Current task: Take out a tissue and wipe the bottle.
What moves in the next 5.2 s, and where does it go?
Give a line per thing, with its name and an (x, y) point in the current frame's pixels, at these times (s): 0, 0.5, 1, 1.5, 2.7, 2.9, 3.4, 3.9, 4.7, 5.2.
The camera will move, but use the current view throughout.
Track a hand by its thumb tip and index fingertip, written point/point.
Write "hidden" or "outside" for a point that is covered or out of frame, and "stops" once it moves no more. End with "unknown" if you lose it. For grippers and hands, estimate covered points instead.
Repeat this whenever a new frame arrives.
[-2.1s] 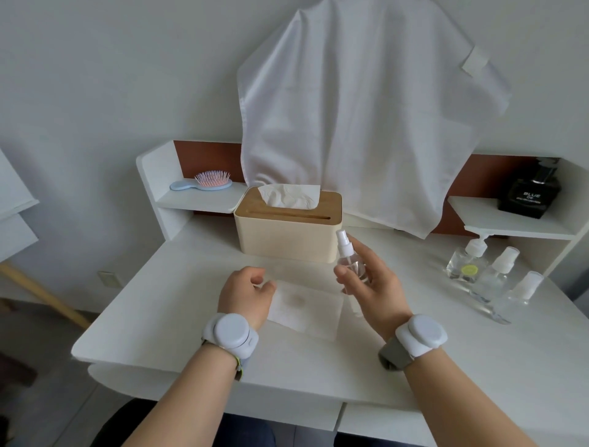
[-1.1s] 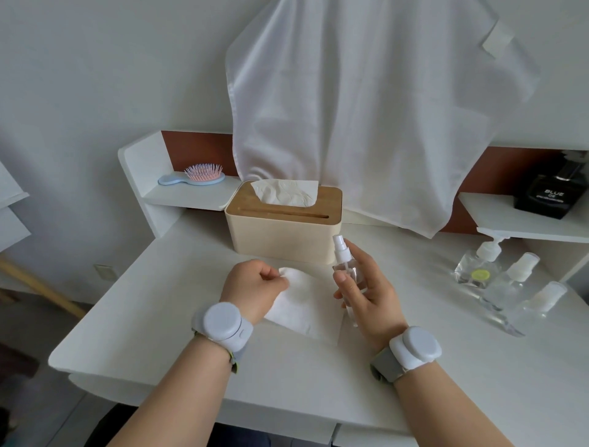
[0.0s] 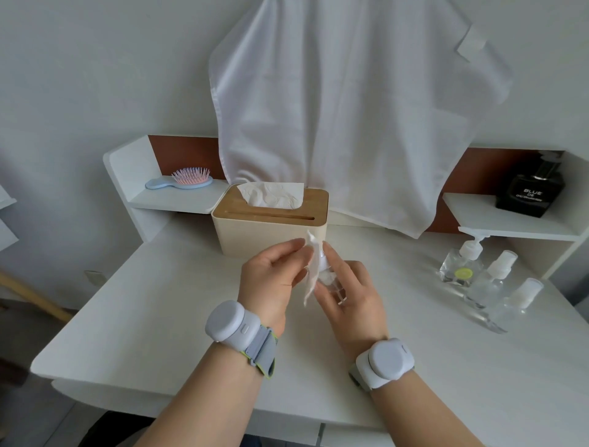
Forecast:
white tissue sheet: (312, 267) (330, 268) (320, 265) (331, 247) (315, 267) (321, 258) (309, 272) (326, 258) (289, 322) (284, 323)
left hand: (310, 249)/(309, 241) (319, 240)/(323, 261) (310, 242)/(328, 249) (316, 235)/(342, 252) (318, 245)/(330, 253) (318, 245)/(333, 253) (311, 244)/(317, 265) (318, 241)/(329, 234) (270, 287)/(279, 278) (242, 283)/(243, 271)
right hand: (315, 283)/(324, 245) (316, 289)/(331, 269) (317, 287)/(327, 271) (318, 283)/(326, 274) (321, 283)/(328, 273) (319, 283)/(326, 275) (318, 282)/(324, 277) (311, 288)/(322, 280) (325, 276)/(332, 273) (324, 274)/(332, 271)

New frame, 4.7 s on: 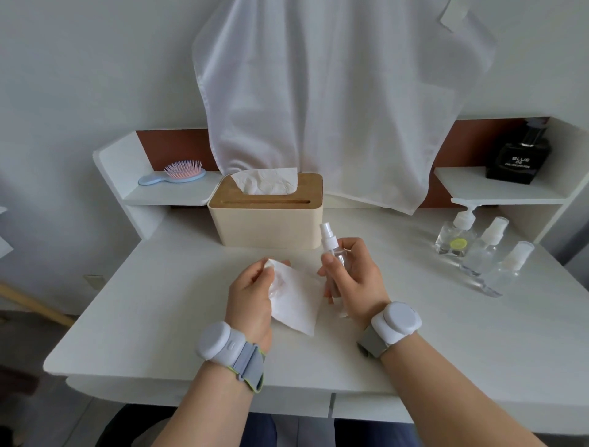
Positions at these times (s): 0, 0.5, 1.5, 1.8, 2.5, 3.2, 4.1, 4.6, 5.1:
taller clear spray bottle: (337, 261) (333, 264) (322, 257) (322, 259) (328, 261) (337, 263) (362, 181) (345, 186) (340, 189)
clear plastic bottle cap: hidden hidden (277, 213) (292, 218) (311, 227) (323, 228) (365, 150) (347, 157) (343, 161)
left hand: (272, 271)/(280, 262) (244, 270)/(245, 258) (283, 215)/(282, 206) (291, 216)/(293, 208) (307, 222)/(312, 216) (317, 223)/(324, 215) (310, 269)/(313, 255) stops
right hand: (325, 255)/(332, 251) (324, 253)/(332, 250) (318, 261)/(323, 247) (317, 265)/(321, 248) (319, 259)/(325, 250) (327, 254)/(331, 252) (351, 188)/(365, 177) (335, 193)/(345, 178) (330, 195)/(342, 180)

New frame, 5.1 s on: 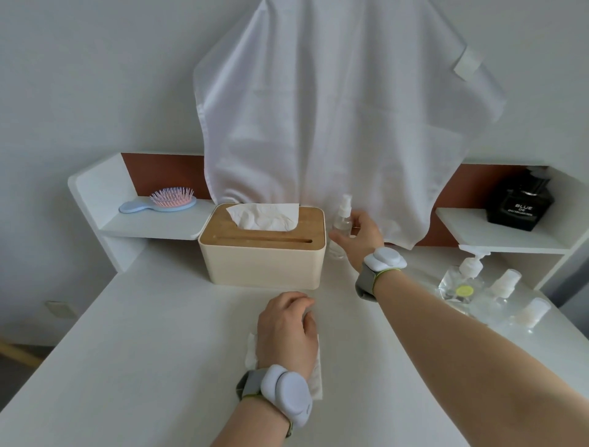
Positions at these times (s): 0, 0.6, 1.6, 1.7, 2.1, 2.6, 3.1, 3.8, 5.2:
small clear spray bottle: (494, 297) (494, 297) (494, 297) (487, 300) (408, 299) (347, 289) (330, 293) (337, 307) (332, 311)
clear plastic bottle cap: (511, 277) (511, 277) (459, 270) (453, 269) (429, 266) (361, 260) (346, 258) (323, 292) (324, 307)
left hand: (306, 316)/(313, 303) (308, 315)/(316, 302) (346, 320)/(359, 311) (347, 322)/(360, 313) (363, 330)/(363, 305) (350, 322)/(351, 316) (339, 316)/(340, 305) (315, 285)/(325, 285) (324, 291)/(328, 297)
right hand: (330, 232)/(343, 217) (361, 259)/(377, 235) (516, 271)/(502, 275) (510, 265)/(500, 270) (426, 258)/(416, 256) (350, 283)/(351, 263) (335, 279)/(331, 275) (334, 306)/(331, 308) (329, 307)/(327, 323)

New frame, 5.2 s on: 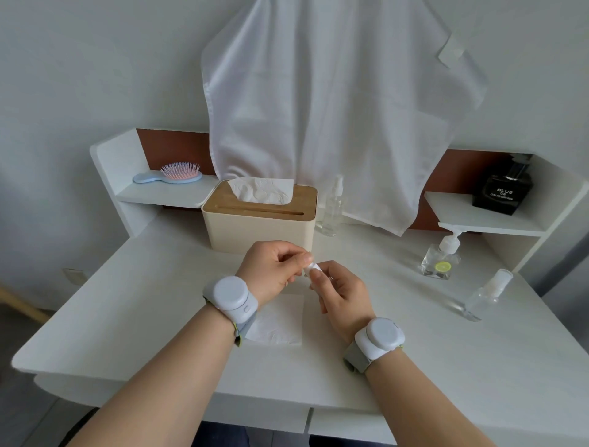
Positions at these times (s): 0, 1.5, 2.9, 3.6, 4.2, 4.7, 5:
white tissue sheet: (278, 321) (278, 321) (278, 321) (281, 278) (280, 265) (277, 259) (276, 259)
small clear spray bottle: (318, 275) (330, 263) (329, 275) (326, 277) (310, 272) (312, 275) (315, 275)
clear plastic bottle cap: (308, 266) (289, 224) hidden hidden hidden hidden hidden
left hand: (309, 253)/(313, 258) (289, 214)/(286, 228) (264, 287)/(252, 287) (273, 270)/(264, 281) (286, 294)/(299, 261) (280, 290)/(297, 259) (280, 290)/(295, 257)
right hand: (314, 269)/(312, 283) (331, 261)/(323, 276) (323, 267)/(321, 273) (319, 271)/(316, 276) (303, 281)/(298, 248) (305, 282)/(297, 263) (308, 281)/(302, 263)

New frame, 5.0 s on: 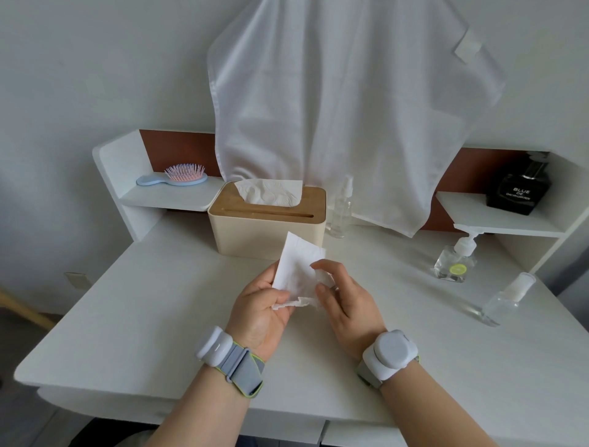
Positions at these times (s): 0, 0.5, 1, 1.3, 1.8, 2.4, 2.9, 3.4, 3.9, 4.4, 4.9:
white tissue sheet: (297, 269) (300, 270) (300, 271) (306, 274) (306, 278) (306, 292) (305, 285) (315, 292) (302, 287) (320, 290) (317, 291)
small clear spray bottle: (327, 279) (333, 275) (335, 269) (340, 282) (327, 277) (327, 281) (329, 280) (333, 291) (334, 293) (343, 297) (337, 298)
left hand: (292, 296)/(306, 261) (291, 297)/(307, 260) (290, 296)/(303, 259) (292, 295)/(307, 257) (301, 294)/(321, 263) (299, 286)/(316, 259) (299, 269)/(314, 264) (318, 268)/(316, 266) (284, 249)/(296, 282) (315, 269)/(317, 268) (300, 265)/(298, 287)
right hand: (320, 286)/(313, 268) (325, 282)/(318, 260) (330, 275)/(328, 249) (346, 278)/(335, 276) (325, 277)/(325, 276) (313, 287)/(318, 272) (313, 288)/(320, 274) (316, 290)/(316, 280) (313, 291)/(320, 285) (308, 292)/(322, 286) (309, 300)/(320, 290)

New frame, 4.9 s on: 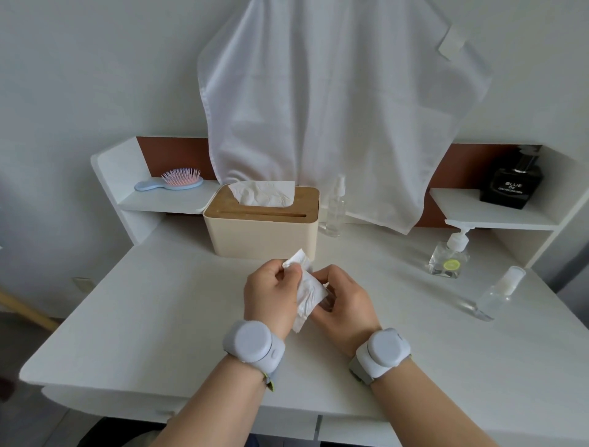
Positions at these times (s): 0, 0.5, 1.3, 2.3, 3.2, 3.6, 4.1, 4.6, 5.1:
white tissue sheet: (307, 288) (301, 291) (276, 289) (278, 321) stops
small clear spray bottle: (329, 295) (327, 294) (327, 293) (335, 278) (327, 278) (328, 279) (334, 279) (335, 282) (342, 278)
clear plastic bottle cap: hidden hidden hidden hidden (295, 242) (308, 254) (315, 255) (315, 258) (325, 254)
left hand: (291, 263)/(290, 285) (304, 271)/(311, 272) (276, 274)/(282, 279) (279, 271)/(279, 257) (294, 237)/(294, 229) (304, 246)/(305, 235) (295, 259)/(314, 240) (288, 274)/(316, 249) (304, 277)/(328, 245)
right hand: (301, 298)/(312, 288) (308, 291)/(317, 289) (316, 280)/(318, 289) (329, 266)/(329, 271) (322, 273)/(322, 268) (322, 274)/(322, 269) (334, 273)/(329, 275) (334, 276)/(330, 279) (342, 273)/(340, 279)

